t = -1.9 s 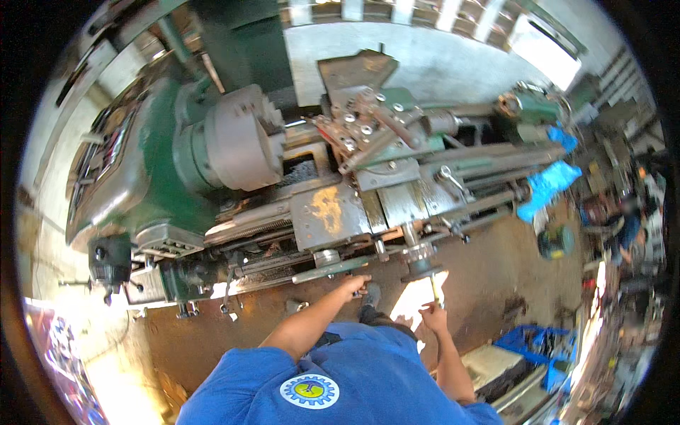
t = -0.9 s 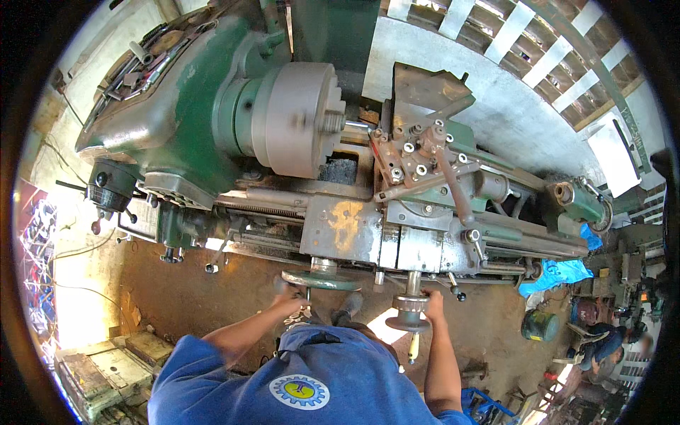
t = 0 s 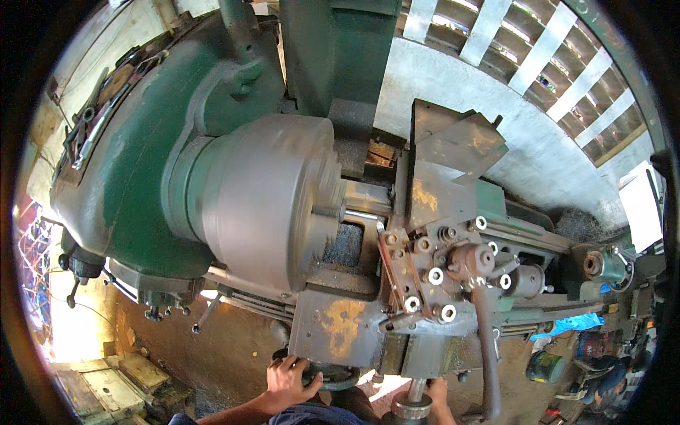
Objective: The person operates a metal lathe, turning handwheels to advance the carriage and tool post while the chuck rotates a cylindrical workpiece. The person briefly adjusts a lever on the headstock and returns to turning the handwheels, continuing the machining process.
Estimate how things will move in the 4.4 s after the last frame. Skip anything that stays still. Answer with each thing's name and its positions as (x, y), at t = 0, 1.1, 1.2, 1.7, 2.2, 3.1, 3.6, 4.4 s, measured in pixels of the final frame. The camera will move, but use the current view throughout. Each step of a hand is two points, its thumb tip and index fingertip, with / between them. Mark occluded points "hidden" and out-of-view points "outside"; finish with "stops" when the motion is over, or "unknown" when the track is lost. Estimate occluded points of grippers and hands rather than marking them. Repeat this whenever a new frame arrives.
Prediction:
large green carriage handwheel: (319, 373) (320, 371) (318, 367) (319, 366) (319, 360) stops
left hand: (320, 376)/(306, 364) (318, 373)/(310, 369) (325, 374)/(315, 372) (310, 360)/(302, 359) (298, 351)/(292, 350) (290, 345)/(284, 345) (296, 346)/(290, 345) (298, 346)/(295, 344)
right hand: (420, 383)/(425, 375) (417, 377)/(424, 372) (416, 373)/(423, 371) (423, 365)/(428, 362) (420, 365)/(425, 361) stops

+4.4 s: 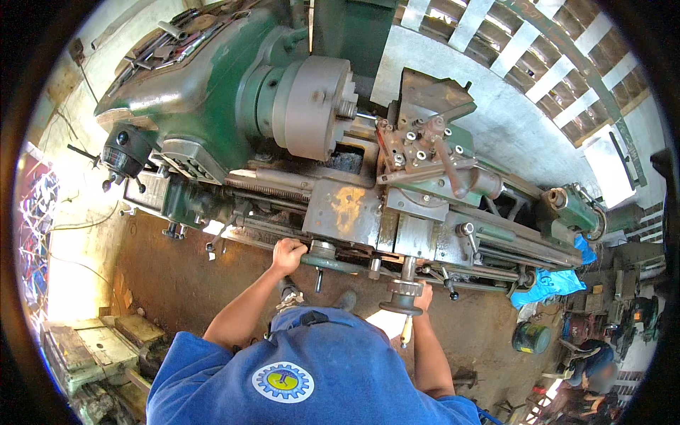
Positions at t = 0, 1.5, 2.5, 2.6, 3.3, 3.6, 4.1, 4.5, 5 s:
right hand: (408, 286)/(412, 287) (408, 286)/(413, 285) (407, 294)/(414, 296) (408, 295)/(414, 297) (408, 297)/(413, 299) (408, 299)/(413, 301) (412, 301)/(413, 300) (412, 298)/(413, 295) (411, 297)/(413, 294)

